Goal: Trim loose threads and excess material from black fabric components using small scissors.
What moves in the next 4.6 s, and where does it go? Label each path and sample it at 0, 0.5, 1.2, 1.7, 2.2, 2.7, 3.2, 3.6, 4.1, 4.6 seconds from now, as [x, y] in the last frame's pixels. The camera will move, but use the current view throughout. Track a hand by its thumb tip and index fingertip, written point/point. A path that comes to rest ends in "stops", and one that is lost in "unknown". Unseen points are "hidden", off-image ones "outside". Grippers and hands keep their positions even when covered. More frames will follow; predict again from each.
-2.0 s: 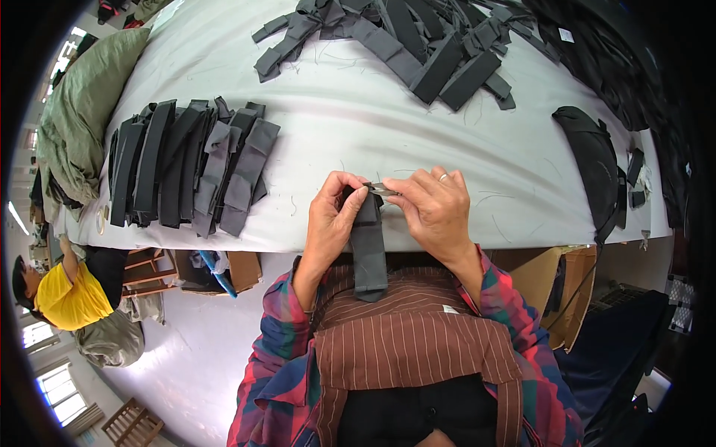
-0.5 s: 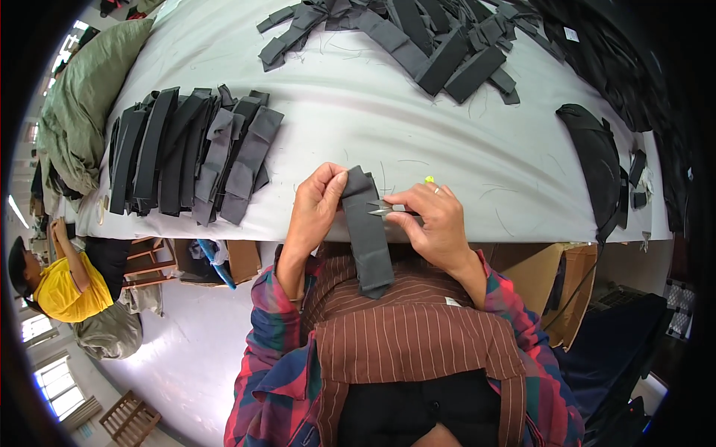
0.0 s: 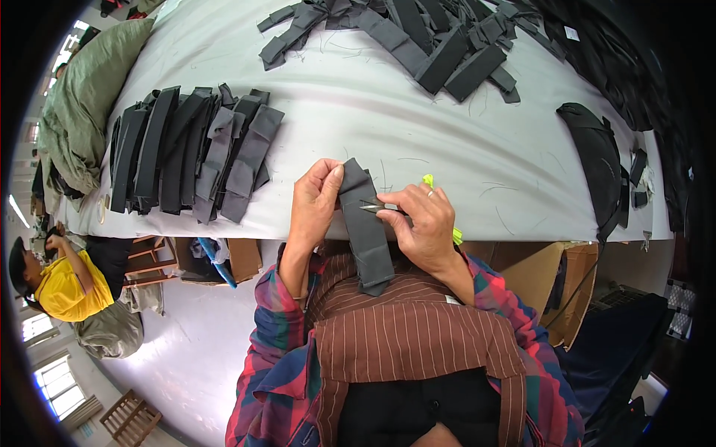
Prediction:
dark gray fabric strap: [366, 228] [366, 230] [366, 232] [367, 228] [365, 234] [353, 235] [353, 221] [368, 166] [358, 192] [353, 198]
small thread snips with neon yellow cord: [387, 207] [392, 202] [372, 224] [392, 191] [389, 234] [380, 268] [409, 250] [408, 202] [405, 185] [412, 179]
left hand: [340, 166]/[349, 175] [343, 169]/[352, 174] [348, 169]/[354, 175] [351, 173]/[355, 171] [359, 220]/[337, 193] [321, 240]/[344, 245] [353, 233]/[368, 198] [384, 222]/[386, 191] [368, 218]/[376, 188] [353, 221]/[345, 176]
right hand: [380, 215]/[386, 200] [385, 208]/[391, 199] [367, 232]/[371, 215] [381, 202]/[387, 188] [391, 233]/[377, 226] [386, 266]/[370, 260] [394, 255]/[387, 243] [383, 209]/[390, 161] [390, 193]/[387, 180] [393, 185]/[396, 182]

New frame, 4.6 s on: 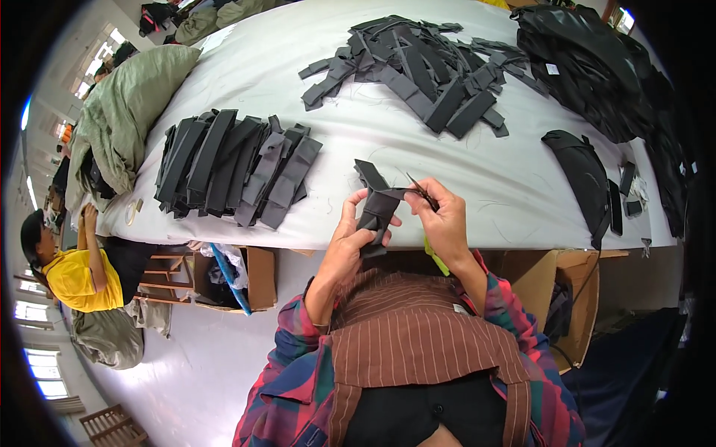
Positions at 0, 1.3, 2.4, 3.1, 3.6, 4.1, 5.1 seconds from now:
dark gray fabric strap: [377, 209] [355, 170] [366, 165] [372, 180] [376, 181] [363, 181] [349, 181]
small thread snips with neon yellow cord: [423, 193] [398, 219] [405, 219] [412, 197] [410, 202] [412, 203] [404, 201]
left hand: [377, 227]/[370, 193] [370, 204]/[360, 197] [362, 171]/[370, 170] [363, 184]/[370, 180] [369, 186]/[376, 180] [365, 181]/[368, 181] [368, 204]/[360, 182]
right hand: [408, 198]/[411, 197] [383, 221]/[383, 222] [391, 223]/[398, 215] [412, 204]/[411, 191] [413, 209]/[411, 194] [411, 208]/[410, 199] [408, 207]/[406, 199]

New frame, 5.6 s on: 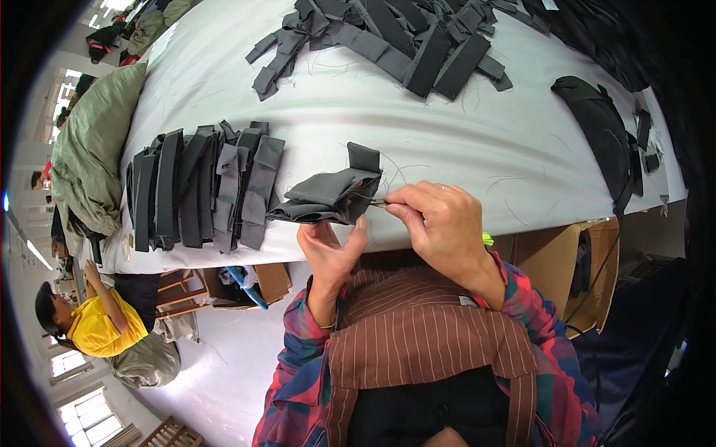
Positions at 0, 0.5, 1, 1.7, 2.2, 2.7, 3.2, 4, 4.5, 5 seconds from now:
dark gray fabric strap: [330, 194] [330, 195] [328, 196] [316, 194] [314, 194] [314, 193] [319, 193] [365, 207] [383, 217] [372, 204]
small thread snips with neon yellow cord: [388, 203] [384, 205] [392, 203] [367, 199] [352, 196] [352, 196] [364, 199] [385, 167] [395, 161] [399, 189]
left hand: [363, 220]/[338, 195] [364, 222]/[338, 192] [363, 223]/[334, 188] [353, 220]/[321, 181] [352, 223]/[322, 183] [353, 223]/[320, 182] [355, 220]/[325, 180] [369, 210]/[352, 191] [388, 222]/[375, 184] [372, 216]/[381, 194]
right hand: [397, 205]/[397, 202] [390, 208]/[394, 204] [390, 205]/[394, 201] [375, 207]/[378, 195] [362, 202]/[367, 196] [362, 201]/[367, 199] [373, 202]/[375, 198] [388, 175]/[382, 163] [401, 164]/[392, 151] [406, 191]/[397, 182]

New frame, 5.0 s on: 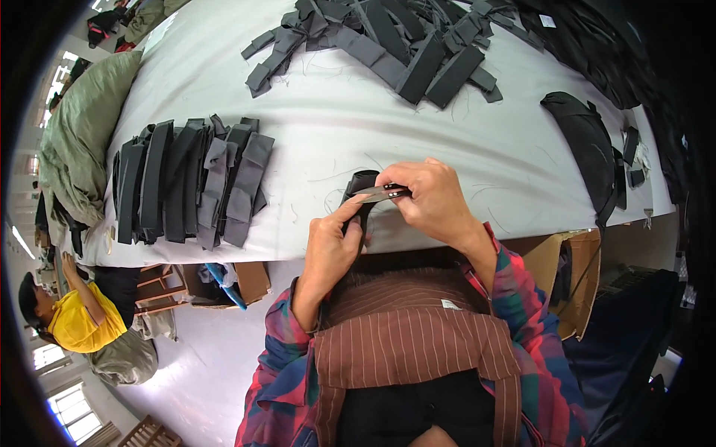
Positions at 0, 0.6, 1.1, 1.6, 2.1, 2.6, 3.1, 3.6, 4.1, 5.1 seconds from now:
dark gray fabric strap: [358, 207] [339, 216] [337, 220] [337, 219] [344, 225] [347, 215] [354, 220] [357, 226] [345, 220] [378, 229]
small thread snips with neon yellow cord: [385, 192] [404, 206] [404, 209] [382, 216] [394, 209] [377, 211] [365, 219] [372, 219] [392, 216] [398, 186]
left hand: [357, 218]/[367, 196] [335, 211]/[355, 199] [331, 208]/[352, 198] [329, 207]/[348, 202] [328, 206]/[347, 208] [356, 225]/[348, 188] [360, 237]/[361, 199] [360, 241]/[365, 203] [344, 238]/[350, 193] [378, 253]/[369, 231]
right hand: [392, 195]/[384, 186] [389, 206]/[396, 198] [389, 220]/[394, 211] [382, 227]/[377, 212] [386, 222]/[388, 205] [373, 216]/[375, 207] [368, 220]/[368, 213] [370, 224]/[370, 217] [389, 222]/[393, 213] [380, 188]/[383, 178]

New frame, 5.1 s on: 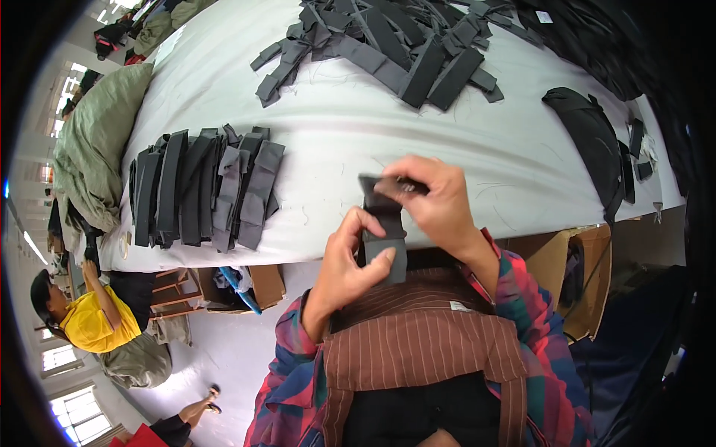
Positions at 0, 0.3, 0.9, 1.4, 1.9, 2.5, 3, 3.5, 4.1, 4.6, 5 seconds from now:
dark gray fabric strap: [384, 228] [377, 198] [369, 209] [381, 217] [382, 219] [383, 220] [367, 219] [365, 220] [353, 189] [363, 190] [364, 189]
small thread snips with neon yellow cord: [402, 186] [431, 149] [402, 226] [411, 192] [412, 195] [411, 199] [426, 197] [413, 210] [406, 222] [399, 222] [392, 228]
left hand: [385, 251]/[375, 230] [374, 215]/[362, 180] [354, 184]/[366, 194] [368, 192]/[374, 210] [370, 193]/[376, 214] [373, 196]/[377, 218] [354, 195]/[360, 216] [353, 199]/[359, 217] [364, 221]/[342, 220] [372, 223]/[351, 219] [375, 223]/[352, 217]
right hand: [384, 188]/[388, 179] [398, 157]/[400, 158] [400, 217]/[383, 208] [417, 201]/[415, 184] [419, 203]/[416, 188] [418, 205]/[413, 190] [429, 206]/[425, 189] [421, 216]/[415, 202] [405, 226]/[395, 214] [404, 225]/[400, 216] [394, 234]/[394, 223]

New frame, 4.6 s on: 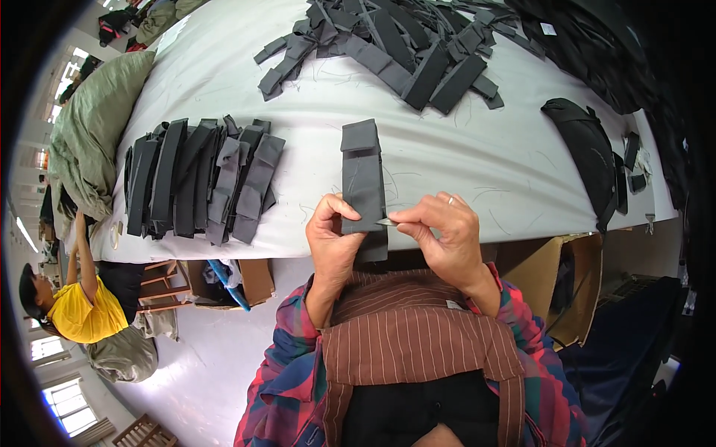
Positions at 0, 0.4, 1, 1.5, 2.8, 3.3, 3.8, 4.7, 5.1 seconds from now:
dark gray fabric strap: [364, 188] [364, 188] [362, 185] [365, 189] [371, 189] [381, 194] stops
small thread snips with neon yellow cord: [398, 221] [391, 227] [387, 223] [396, 222] [407, 193] [404, 198] [398, 202] [393, 207] [389, 207]
left hand: [370, 222]/[350, 216] [373, 222]/[352, 214] [374, 219]/[351, 216] [376, 220]/[353, 215] [373, 220]/[368, 195] [380, 228]/[380, 202] [380, 229]/[382, 208] stops
right hand: [403, 225]/[400, 215] [393, 233]/[393, 222] [388, 229]/[395, 224] [392, 227]/[398, 222] [408, 200]/[407, 184] [409, 202]/[407, 190] [397, 207]/[401, 197] [395, 212]/[395, 200] [390, 212]/[392, 201]

